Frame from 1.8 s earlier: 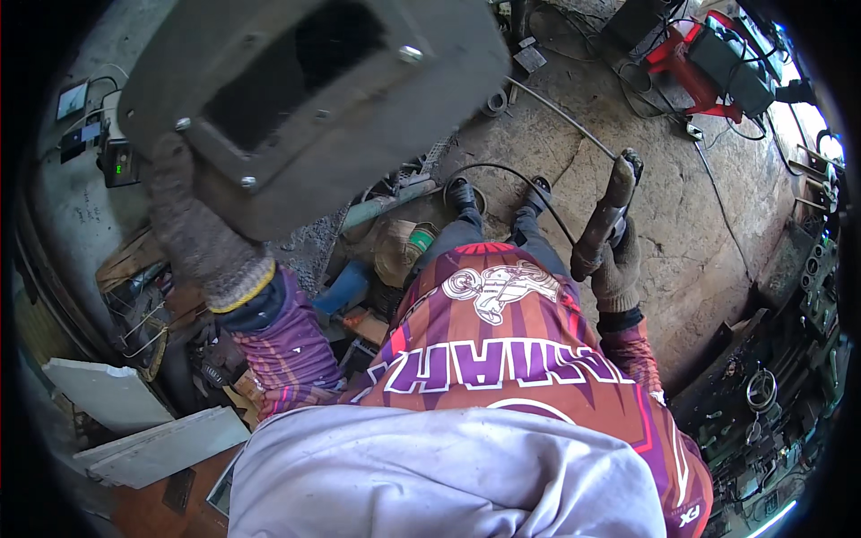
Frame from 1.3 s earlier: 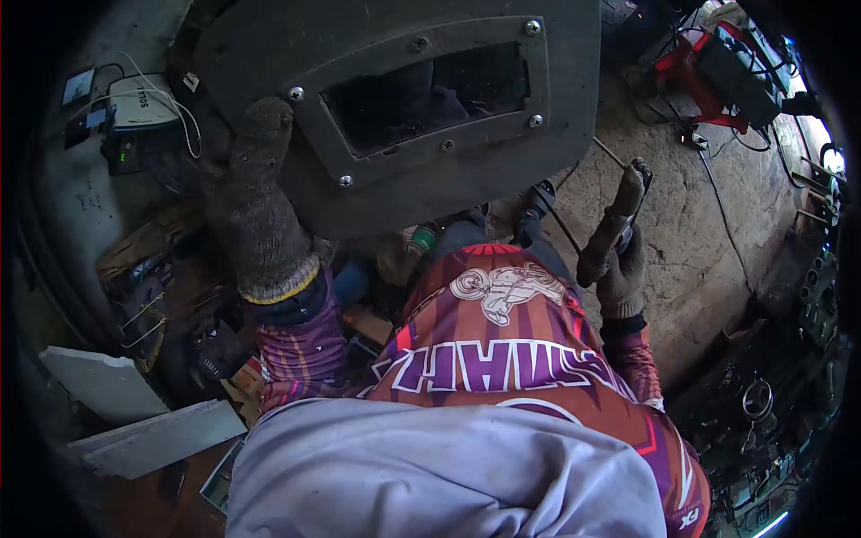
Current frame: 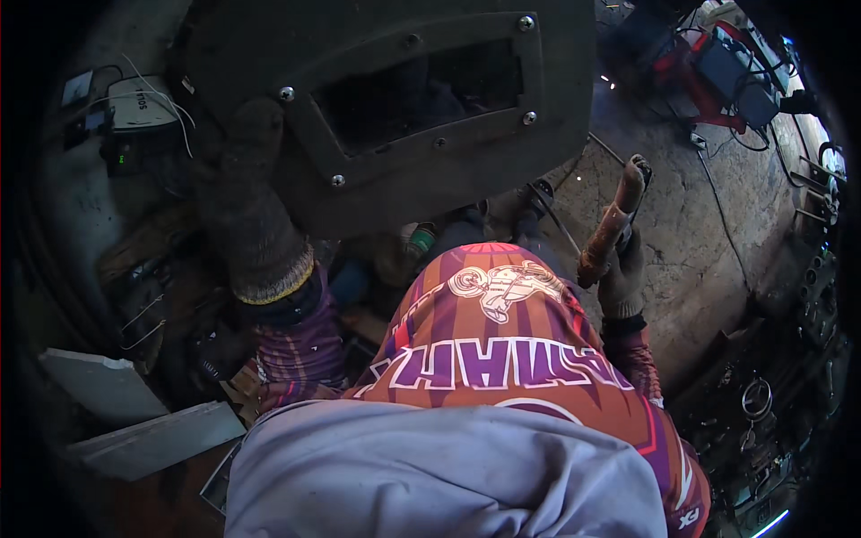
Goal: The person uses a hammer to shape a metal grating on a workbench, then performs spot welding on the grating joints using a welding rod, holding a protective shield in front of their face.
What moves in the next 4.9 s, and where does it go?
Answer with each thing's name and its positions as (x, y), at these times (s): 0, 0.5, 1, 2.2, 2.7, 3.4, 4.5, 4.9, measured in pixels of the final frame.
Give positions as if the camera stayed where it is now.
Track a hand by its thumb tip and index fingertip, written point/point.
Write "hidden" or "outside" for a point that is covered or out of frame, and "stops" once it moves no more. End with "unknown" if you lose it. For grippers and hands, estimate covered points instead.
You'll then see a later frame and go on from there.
dark handheld welding shield: (401, 102) (400, 100) (398, 98) (386, 95) (387, 97) (386, 92) (389, 90) (354, 83)
left hand: (259, 111)/(238, 87) (260, 117)/(232, 88) (239, 109)/(230, 84) (240, 124)/(225, 99) (246, 119)/(234, 94) (246, 105)/(234, 81) (254, 104)/(236, 78) unknown

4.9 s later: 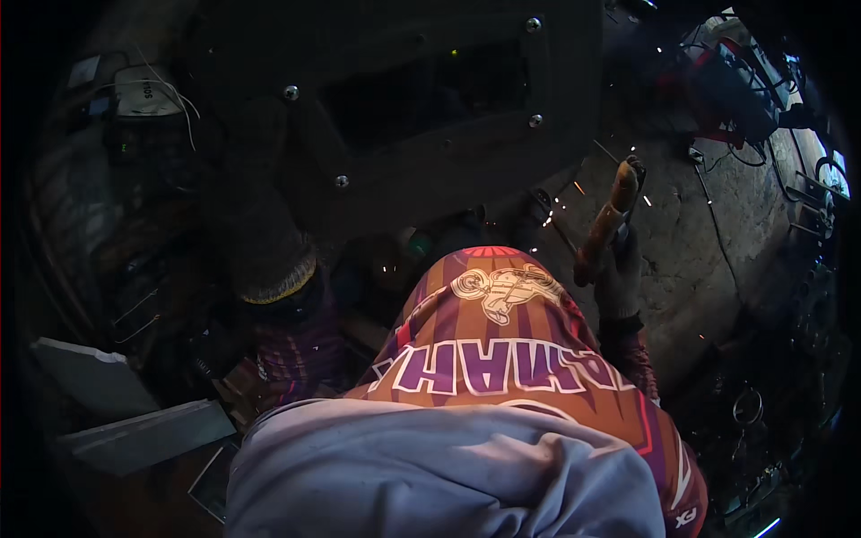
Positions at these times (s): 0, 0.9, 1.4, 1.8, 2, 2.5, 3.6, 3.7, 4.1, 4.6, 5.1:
dark handheld welding shield: (370, 92) (301, 81) (205, 124) (191, 139) (202, 130) (218, 106) (211, 104) stops
electrode holder with welding rod: (611, 221) (632, 223) (632, 220) (642, 226) (635, 227) (643, 229) (696, 184) (706, 173) (774, 88) hidden hidden
curved metal grating: hidden hidden (369, 34) (369, 34) (369, 34) (369, 34) (400, 20) (392, 25) (380, 51) (370, 59) (384, 47)
right hand: (600, 241)/(604, 222) (623, 231)/(621, 210) (613, 233)/(621, 215) (620, 237)/(626, 224) (614, 237)/(622, 221) (622, 240)/(627, 220) (672, 210)/(688, 188) (681, 200)/(696, 177) (761, 95)/(762, 88) unknown

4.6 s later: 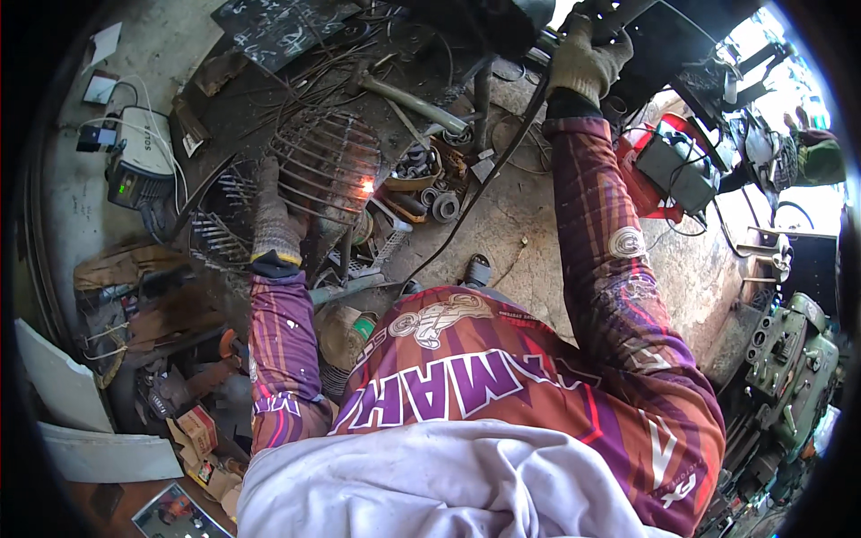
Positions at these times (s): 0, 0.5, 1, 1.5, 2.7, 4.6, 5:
electrode holder with welding rod: (603, 19) (584, 19) (559, 24) stops
curved metal grating: (327, 164) (337, 158) (331, 159) (326, 148) (311, 191) (229, 227) (226, 227)
metal-handled hammer: (406, 100) (406, 100) (391, 92) (402, 70) (436, 157) (370, 143) (364, 159)
left hand: (266, 162)/(283, 162) (283, 160)/(295, 172) (292, 180)/(303, 144) (267, 153)/(270, 125) (283, 158)/(281, 145) (178, 220)/(174, 207) (177, 221)/(172, 208)
right hand: (585, 16)/(614, 30) (562, 27)/(596, 47) (426, 97)/(447, 76) (425, 94)/(442, 83) (437, 207)/(430, 200) (399, 173)/(407, 148) (396, 185)/(402, 165)

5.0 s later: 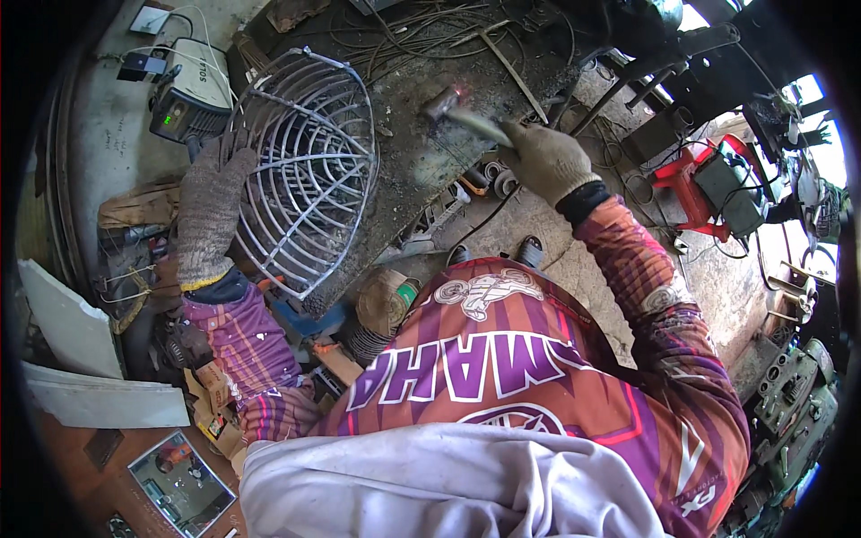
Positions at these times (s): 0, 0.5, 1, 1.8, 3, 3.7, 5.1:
curved metal grating: (301, 168) (332, 165) (340, 149) (388, 126) (403, 123) (401, 115) (443, 99)
metal-handled hammer: (471, 120) (509, 115) (502, 115) (525, 53) (533, 86) stops
left hand: (248, 151)/(239, 138) (273, 143)/(275, 129) (274, 125)/(279, 109) (317, 109)/(324, 66) (351, 118)/(388, 92) (351, 101)/(363, 99) (345, 60)/(366, 55)
right hand: (504, 152)/(509, 133) (529, 157)/(535, 135) (528, 158)/(530, 133) (551, 76)/(553, 64) (593, 180)/(613, 157) (577, 245)/(584, 237) (589, 262)/(595, 255)

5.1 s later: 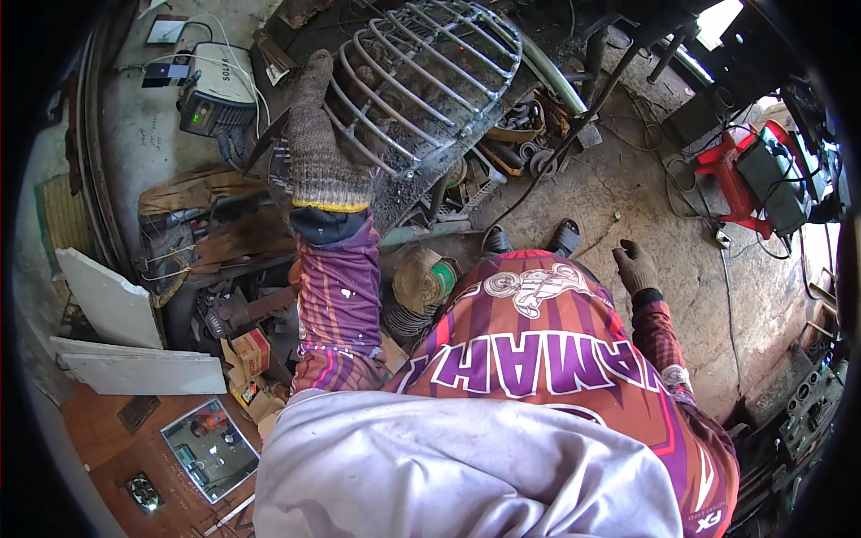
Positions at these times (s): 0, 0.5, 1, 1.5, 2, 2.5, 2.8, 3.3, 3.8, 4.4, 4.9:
curved metal grating: (424, 83) (422, 87) (425, 85) (422, 87) (407, 97) stops
left hand: (315, 63)/(338, 53) (312, 59)/(334, 48) (335, 63)/(356, 56) (371, 78)/(382, 77) (365, 100)/(372, 99) (362, 116)/(381, 111) (377, 146)/(385, 142) (392, 147)/(392, 136) stops

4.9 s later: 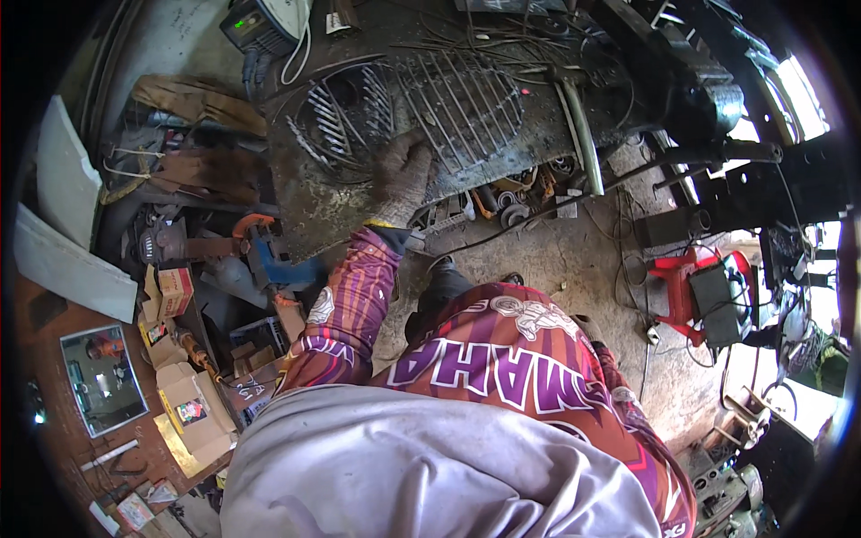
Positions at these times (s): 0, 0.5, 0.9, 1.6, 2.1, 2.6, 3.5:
right hand: (569, 317)/(570, 317) (572, 312)/(573, 314) (569, 309)/(571, 314) (570, 330)/(579, 318) (575, 307)/(573, 311) (570, 318)/(566, 323) (522, 407)/(521, 407)

